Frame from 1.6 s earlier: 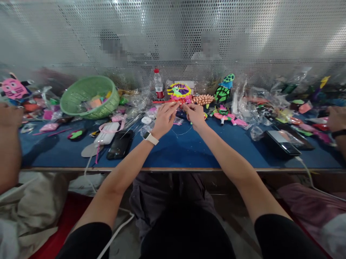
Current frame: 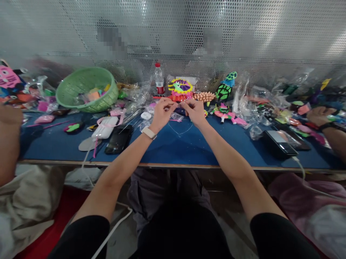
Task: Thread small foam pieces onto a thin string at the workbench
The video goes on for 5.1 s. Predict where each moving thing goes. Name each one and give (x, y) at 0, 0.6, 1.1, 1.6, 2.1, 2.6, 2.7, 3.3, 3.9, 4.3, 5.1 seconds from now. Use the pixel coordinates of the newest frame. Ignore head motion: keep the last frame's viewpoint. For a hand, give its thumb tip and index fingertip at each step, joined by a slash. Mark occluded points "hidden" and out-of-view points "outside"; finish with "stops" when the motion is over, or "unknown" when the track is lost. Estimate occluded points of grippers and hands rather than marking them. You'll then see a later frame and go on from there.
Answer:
thin white string: (180, 134) (182, 126) (177, 133) (177, 134) (179, 135) (179, 135) (177, 135) (178, 132) (177, 133) (178, 125) (179, 129)
left hand: (179, 104)/(177, 107) (174, 104)/(171, 97) (175, 107)/(178, 107) (177, 107)/(178, 107) (178, 112)/(179, 108) (180, 107)/(178, 109) (179, 105)/(177, 108) (180, 106)/(177, 105) (174, 101)/(174, 105) (161, 95)/(159, 92) (179, 106)/(176, 106)
right hand: (177, 100)/(181, 109) (187, 97)/(188, 106) (178, 102)/(180, 110) (179, 104)/(179, 110) (177, 102)/(181, 111) (178, 102)/(181, 110) (178, 102)/(181, 110) (178, 104)/(180, 111) (179, 97)/(179, 107) unknown

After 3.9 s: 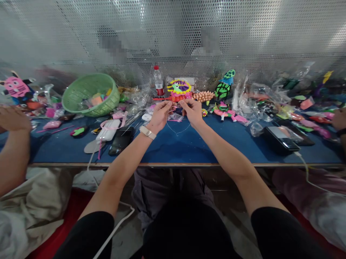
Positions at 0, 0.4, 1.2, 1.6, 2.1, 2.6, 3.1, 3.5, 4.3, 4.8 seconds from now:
thin white string: (177, 133) (178, 125) (179, 129) (176, 132) (179, 128) (177, 131) (178, 124) (178, 126) (179, 126) (178, 123)
left hand: (173, 101)/(173, 106) (160, 97)/(158, 93) (178, 106)/(175, 106) (177, 108)/(176, 106) (178, 104)/(172, 112) (177, 106)/(175, 104) (176, 106)/(178, 105) (177, 108)/(175, 107) (175, 104)/(172, 104) (175, 105)/(176, 106)

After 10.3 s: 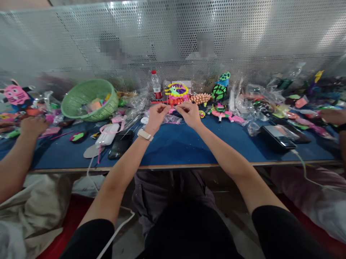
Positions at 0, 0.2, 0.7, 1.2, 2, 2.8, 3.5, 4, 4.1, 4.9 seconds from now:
left hand: (172, 106)/(169, 111) (172, 110)/(170, 107) (173, 109)/(171, 109) (172, 110)/(173, 108) (168, 103)/(167, 108) (171, 106)/(171, 107) (170, 104)/(169, 109) (171, 108)/(169, 104) (169, 108)/(171, 105) (173, 111)/(171, 111)

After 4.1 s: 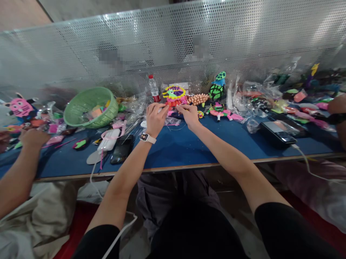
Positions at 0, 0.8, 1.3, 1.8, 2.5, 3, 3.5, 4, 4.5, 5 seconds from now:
thin white string: (174, 129) (175, 132) (174, 128) (173, 133) (177, 135) (181, 137) (183, 136) (186, 138) (187, 137) (189, 138)
left hand: (168, 110)/(169, 107) (171, 113)/(170, 114) (169, 107)/(165, 114) (166, 111)/(168, 108) (171, 114)/(172, 116) (171, 118)/(173, 119) (175, 119)/(175, 118) (184, 119)/(182, 124) (180, 121)/(182, 118) (184, 120)/(184, 121)
right hand: (174, 105)/(175, 112) (174, 104)/(177, 111) (174, 105)/(176, 111) (172, 107)/(175, 112) (173, 109)/(177, 114) (176, 118)/(173, 118) (180, 118)/(176, 121) (185, 119)/(183, 122) stops

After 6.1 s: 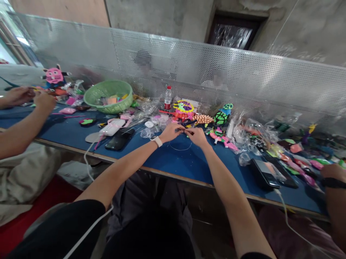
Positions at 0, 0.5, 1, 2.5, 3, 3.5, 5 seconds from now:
left hand: (183, 131)/(185, 130) (182, 133)/(183, 130) (184, 135)/(184, 133) (182, 133)/(183, 132) (181, 135)/(182, 134) (184, 131)/(178, 135) (181, 136)/(181, 134)

